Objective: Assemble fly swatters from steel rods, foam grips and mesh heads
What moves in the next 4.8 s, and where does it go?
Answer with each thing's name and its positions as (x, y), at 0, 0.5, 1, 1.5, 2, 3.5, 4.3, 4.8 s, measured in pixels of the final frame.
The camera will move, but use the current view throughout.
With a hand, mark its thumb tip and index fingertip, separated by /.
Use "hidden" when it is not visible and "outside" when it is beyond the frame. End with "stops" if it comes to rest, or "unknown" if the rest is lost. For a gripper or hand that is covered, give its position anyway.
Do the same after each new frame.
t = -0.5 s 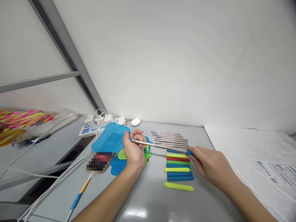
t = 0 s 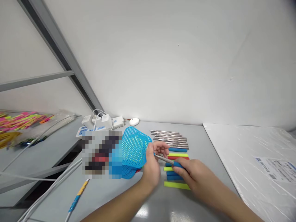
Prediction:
blue fly swatter: (161, 158) (160, 153) (203, 141) (206, 149) (203, 149) stops
yellow-green foam grip: (171, 169) (171, 169) (171, 169) (171, 169) (171, 169) (179, 162) (183, 149) (177, 134)
left hand: (151, 142)/(168, 148) (152, 138)/(167, 146) (168, 145)/(172, 154) (176, 157)/(177, 167) (180, 165)/(175, 175) (185, 190)/(176, 180) (184, 183)/(174, 177) (189, 193)/(177, 182)
right hand: (177, 168)/(177, 175) (176, 163)/(172, 160) (210, 149)/(212, 154) (210, 153)/(212, 160) (204, 152)/(210, 160) (180, 160)/(180, 164) (184, 149)/(189, 156) (176, 133)/(175, 137)

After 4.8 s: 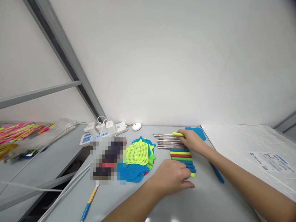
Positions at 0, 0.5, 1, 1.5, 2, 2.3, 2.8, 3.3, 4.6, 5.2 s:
yellow-green foam grip: (180, 135) (169, 131) (168, 129) (191, 163) (194, 170) (191, 169) (189, 168) (175, 165) hidden hidden
telescopic steel rod: (166, 134) (162, 134) (163, 131) (173, 157) (155, 147) (158, 149) (169, 153) (163, 145) (167, 136) (168, 139)
left hand: (196, 189)/(185, 180) (203, 195)/(187, 184) (200, 183)/(184, 179) (181, 156)/(181, 156) (146, 137)/(152, 142) (151, 138)/(156, 147) (179, 155)/(182, 165) (171, 150)/(167, 160) (171, 137)/(173, 145) (172, 141)/(173, 150)
right hand: (179, 135)/(178, 138) (167, 134)/(168, 135) (169, 132)/(170, 133) (185, 167)/(180, 166) (188, 172)/(182, 168) (186, 172)/(181, 170) (187, 175)/(182, 176) (181, 184)/(174, 168) (183, 178)/(176, 171) (181, 177)/(175, 170)

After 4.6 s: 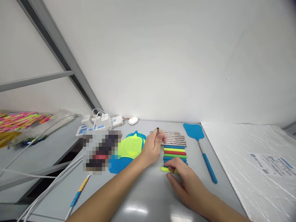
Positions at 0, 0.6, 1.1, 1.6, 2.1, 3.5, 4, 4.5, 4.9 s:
yellow-green foam grip: hidden hidden (162, 157) (188, 161) (183, 170) (188, 157) (188, 158) (192, 154) (194, 148)
telescopic steel rod: (158, 132) (160, 136) (149, 138) (182, 140) (164, 153) (169, 156) (170, 159) (175, 156) (177, 145)
yellow-green mesh swatter head: (130, 147) (130, 147) (130, 147) (130, 147) (133, 150) (138, 176) (140, 175) (143, 170) (149, 142)
left hand: (162, 133)/(165, 142) (164, 138)/(165, 147) (148, 136)/(159, 144) (159, 129)/(159, 138) (143, 137)/(134, 136) (153, 160)/(153, 161) (156, 164)/(157, 164) (165, 162)/(165, 154) (151, 129)/(153, 134)
right hand: (172, 176)/(166, 169) (171, 175)/(165, 167) (176, 174)/(174, 158) (187, 163)/(183, 155) (179, 171)/(174, 162) (185, 161)/(183, 157) (187, 158)/(185, 157) (191, 156)/(189, 153) (192, 151)/(190, 147)

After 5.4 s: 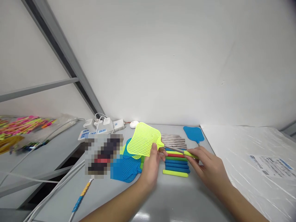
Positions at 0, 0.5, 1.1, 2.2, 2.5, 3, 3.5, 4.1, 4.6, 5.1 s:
yellow-green foam grip: (191, 155) (187, 165) (189, 171) (203, 185) (208, 189) hidden hidden hidden hidden hidden
telescopic steel rod: (175, 150) (173, 156) (174, 160) (177, 159) (186, 168) (179, 158) (177, 157) (177, 157) (176, 156) (168, 149)
yellow-green mesh swatter head: (144, 139) (144, 138) (149, 138) (156, 143) (159, 142) (159, 138) (155, 140) (157, 141) (155, 134) (137, 124)
left hand: (154, 142)/(164, 143) (156, 144)/(167, 144) (160, 145)/(171, 148) (171, 152)/(177, 154) (175, 154)/(182, 152) (175, 154)/(179, 151) (173, 154)/(176, 149) (172, 152)/(175, 147) (169, 148)/(174, 147) (160, 141)/(166, 143)
right hand: (188, 157)/(187, 153) (181, 164)/(180, 171) (183, 165)/(184, 176) (179, 162)/(174, 165) (180, 159)/(183, 172) (178, 158)/(172, 163) (178, 160)/(174, 157) (179, 159)/(177, 162) (179, 158)/(184, 171) (178, 156)/(181, 168)

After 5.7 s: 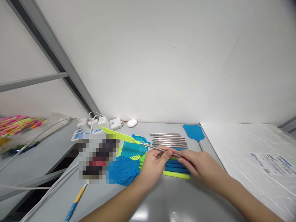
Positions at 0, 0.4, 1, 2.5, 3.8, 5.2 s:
yellow-green foam grip: hidden hidden (224, 166) (221, 171) (227, 161) (203, 146)
telescopic steel rod: (163, 150) (162, 149) (153, 154) (147, 154) (132, 140) (129, 140)
yellow-green mesh swatter head: (118, 135) (104, 128) (78, 140) (59, 134) (40, 111) hidden
left hand: (173, 151)/(177, 151) (161, 145)/(166, 148) (171, 151)/(170, 163) (172, 153)/(167, 169) (156, 137)/(152, 154) (149, 134)/(148, 152)
right hand: (181, 159)/(178, 162) (182, 157)/(187, 164) (184, 162)/(189, 165) (178, 164)/(184, 169) (189, 154)/(194, 158) (195, 149)/(205, 152)

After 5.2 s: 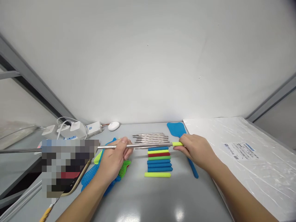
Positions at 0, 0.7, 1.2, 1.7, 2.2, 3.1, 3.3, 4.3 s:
telescopic steel rod: (102, 147) (96, 148) (95, 164) (105, 147) (110, 154) (135, 141) (141, 142) (149, 144)
yellow-green mesh swatter head: hidden hidden hidden outside outside (34, 145) (38, 148) (67, 149)
left hand: (126, 139)/(125, 158) (129, 139)/(127, 157) (150, 152)/(147, 168) (125, 138)/(122, 155) (136, 144)/(134, 160) (97, 133)/(103, 149) (104, 134)/(108, 150) (91, 142)/(106, 138)
right hand: (174, 148)/(184, 150) (174, 149)/(179, 151) (160, 163)/(167, 166) (173, 151)/(180, 154) (177, 149)/(186, 151) (187, 140)/(198, 145) stops

